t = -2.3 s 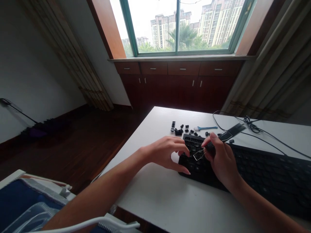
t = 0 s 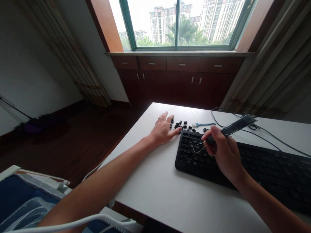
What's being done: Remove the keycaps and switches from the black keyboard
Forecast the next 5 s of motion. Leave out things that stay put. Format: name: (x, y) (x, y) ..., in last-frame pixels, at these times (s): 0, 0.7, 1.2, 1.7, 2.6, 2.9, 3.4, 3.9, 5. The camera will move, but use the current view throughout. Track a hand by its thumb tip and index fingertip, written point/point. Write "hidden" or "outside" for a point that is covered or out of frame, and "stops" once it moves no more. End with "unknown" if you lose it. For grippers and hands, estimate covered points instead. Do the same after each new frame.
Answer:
black keycap puller with wire loop: (227, 131) (225, 131) (223, 132) (218, 134) (209, 144) (211, 144) (210, 143) (209, 150) (206, 141)
left hand: (181, 129)/(175, 116) (177, 132)/(175, 120) (177, 130)/(178, 120) (186, 144)/(192, 140) (187, 147)/(191, 145) (186, 147)/(190, 145) (182, 163)/(193, 150) (201, 173)/(207, 154) (193, 176)/(203, 149)
right hand: (212, 127)/(204, 142) (212, 126)/(204, 140) (208, 128)/(202, 143) (204, 135)/(200, 149) (190, 152)/(197, 161) (191, 153)/(194, 159) (191, 151)/(194, 160) (190, 157)/(193, 161) (190, 147)/(195, 160)

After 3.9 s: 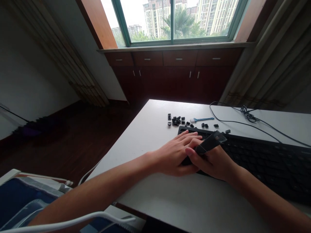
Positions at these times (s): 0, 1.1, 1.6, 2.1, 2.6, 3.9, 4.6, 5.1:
black keycap puller with wire loop: (207, 145) (204, 136) (200, 148) (207, 138) (205, 137) (214, 141) (212, 144) (206, 138)
left hand: (199, 169)/(205, 149) (191, 172)/(201, 145) (191, 170)/(202, 143) (195, 166)/(202, 145) (196, 161)/(191, 154) (196, 161)/(196, 155) (191, 164)/(195, 154) (194, 160)/(198, 153)
right hand: (188, 153)/(190, 157) (187, 143)/(193, 156) (185, 153)/(183, 155) (187, 147)/(187, 155) (193, 135)/(197, 146) (198, 154)/(198, 152) (196, 160)/(196, 157) (192, 141)/(191, 146)

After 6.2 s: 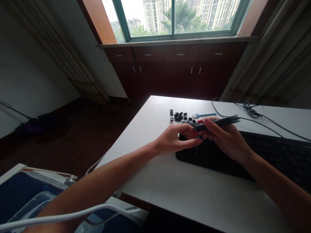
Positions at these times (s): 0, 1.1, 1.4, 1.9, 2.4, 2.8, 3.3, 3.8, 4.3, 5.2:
left hand: (201, 145)/(199, 137) (197, 131)/(197, 134) (198, 132)/(197, 133) (196, 129)/(194, 133) (196, 125)/(192, 134) (194, 124)/(189, 131) (195, 129)/(194, 124) (193, 134)/(195, 131) (193, 133)/(194, 130) (194, 132)/(188, 132)

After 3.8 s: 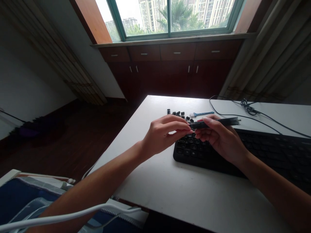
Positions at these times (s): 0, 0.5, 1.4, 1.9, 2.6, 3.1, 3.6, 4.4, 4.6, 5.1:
black keycap puller with wire loop: (211, 124) (211, 124) (210, 127) (212, 126) (210, 127) (209, 128) (207, 129) (211, 128) (210, 127) (206, 123)
left hand: (190, 134)/(192, 131) (190, 133)/(191, 130) (191, 132)/(185, 133) (187, 134)/(194, 132) (184, 133)/(192, 132) (185, 132)/(190, 133) (183, 132)/(188, 133) (193, 133)/(192, 129) (194, 135)/(193, 131) (192, 135)/(196, 133)
right hand: (205, 118)/(199, 123) (204, 120)/(200, 125) (201, 123)/(199, 127) (202, 121)/(199, 126) (202, 122)/(198, 126) (199, 125)/(196, 128) (196, 126)/(196, 130) (194, 136)/(196, 131) (195, 133)/(196, 131) (204, 118)/(198, 120)

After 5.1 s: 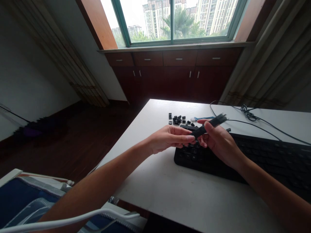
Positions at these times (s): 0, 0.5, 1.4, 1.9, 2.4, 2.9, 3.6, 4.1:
black keycap puller with wire loop: (206, 128) (189, 116) (179, 121) (178, 122) (177, 124) (178, 124) (178, 125) (178, 127)
left hand: (193, 139)/(197, 137) (189, 127)/(194, 126) (186, 122)/(187, 122) (186, 122)/(190, 122) (185, 123)/(189, 120) (184, 122)/(192, 122) (187, 126)/(190, 122) (188, 128)/(190, 122)
right hand: (205, 123)/(198, 124) (187, 141)/(189, 140) (195, 134)/(192, 129) (200, 136)/(195, 132) (199, 135)/(195, 130) (200, 137)/(197, 134) (199, 138)/(197, 136) (196, 136)/(197, 140)

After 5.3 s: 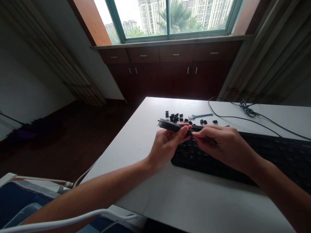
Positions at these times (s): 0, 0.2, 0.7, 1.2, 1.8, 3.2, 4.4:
black keycap puller with wire loop: (177, 128) (175, 125) (177, 127) (178, 130) (176, 123) (175, 126) (173, 120)
left hand: (189, 128)/(191, 124) (185, 125)/(188, 123) (189, 129)/(191, 124) (190, 133)/(191, 129) (183, 121)/(187, 120) (186, 127)/(187, 124) (178, 119)/(183, 118)
right hand: (198, 139)/(195, 140) (198, 134)/(195, 137) (206, 140)/(195, 141) (207, 143)/(196, 145) (193, 134)/(192, 130) (208, 141)/(194, 137) (195, 130)/(193, 129)

